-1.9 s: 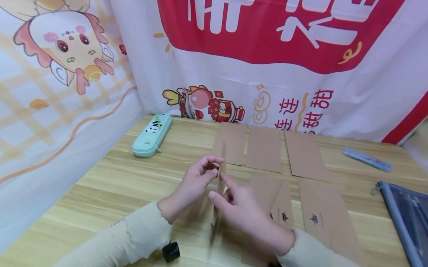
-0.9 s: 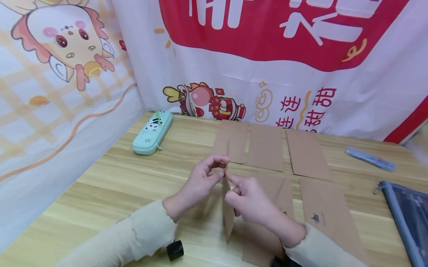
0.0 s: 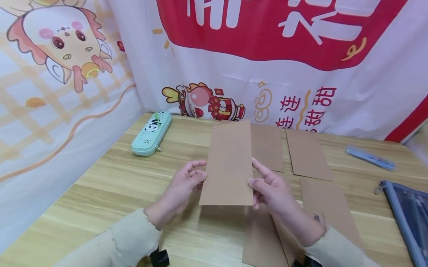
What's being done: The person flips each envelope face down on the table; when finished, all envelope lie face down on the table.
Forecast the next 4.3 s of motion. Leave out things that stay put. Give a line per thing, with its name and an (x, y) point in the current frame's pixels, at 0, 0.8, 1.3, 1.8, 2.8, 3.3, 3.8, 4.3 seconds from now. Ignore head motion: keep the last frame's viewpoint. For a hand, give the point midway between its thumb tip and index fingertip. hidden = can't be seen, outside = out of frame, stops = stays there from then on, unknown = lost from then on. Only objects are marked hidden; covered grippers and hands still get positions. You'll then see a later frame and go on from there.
brown paper envelope: (229, 163) (221, 192) (216, 197) (215, 201) stops
left hand: (204, 168) (197, 194) (192, 199) (191, 200) (237, 191) (248, 198) (249, 197) (248, 189)
right hand: (245, 169) (237, 198) (232, 205) (231, 207) (278, 196) (292, 205) (289, 201) (286, 196)

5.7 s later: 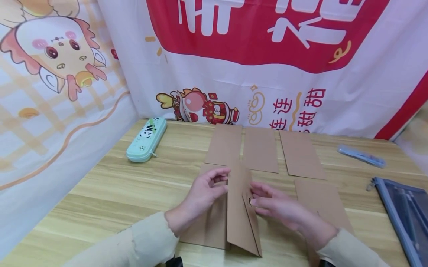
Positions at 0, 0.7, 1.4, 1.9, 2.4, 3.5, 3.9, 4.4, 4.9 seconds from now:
brown paper envelope: (242, 206) (244, 209) (252, 211) (251, 210) (250, 209) (262, 195) (264, 187) (262, 182) (261, 193)
left hand: (227, 179) (240, 172) (248, 173) (247, 173) (243, 171) (235, 178) (238, 189) (232, 182) (234, 188)
right hand: (247, 191) (242, 190) (252, 191) (247, 184) (240, 190) (263, 183) (271, 180) (276, 177) (278, 193)

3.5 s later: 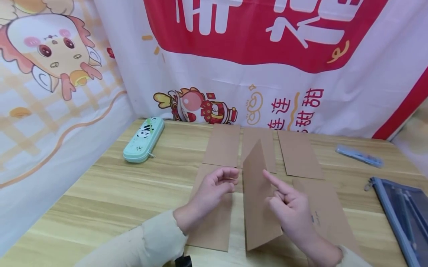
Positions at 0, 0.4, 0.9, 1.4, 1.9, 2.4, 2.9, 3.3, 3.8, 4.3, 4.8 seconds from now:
brown paper envelope: (261, 196) (264, 189) (261, 183) (260, 194) (260, 207) (260, 213) stops
left hand: (233, 178) (236, 190) (230, 183) (232, 189) (234, 200) (234, 203) (252, 190) (275, 190) (291, 202) (295, 204) (291, 193)
right hand: (262, 184) (270, 181) (275, 178) (277, 194) (275, 206) (276, 211) (313, 199) (345, 204) (347, 204) (343, 203) (330, 201)

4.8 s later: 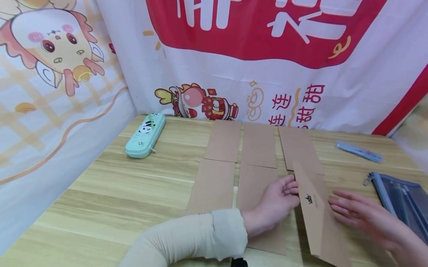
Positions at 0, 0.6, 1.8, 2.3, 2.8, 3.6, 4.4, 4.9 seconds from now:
brown paper envelope: (319, 215) (302, 209) (311, 206) (312, 208) (311, 208) (318, 201) (330, 185) (325, 191)
left hand: (292, 188) (285, 180) (313, 178) (312, 176) (306, 177) (302, 179) (293, 183) (290, 185)
right hand: (330, 195) (307, 193) (313, 188) (315, 192) (306, 196) (324, 191) (356, 184) (344, 189)

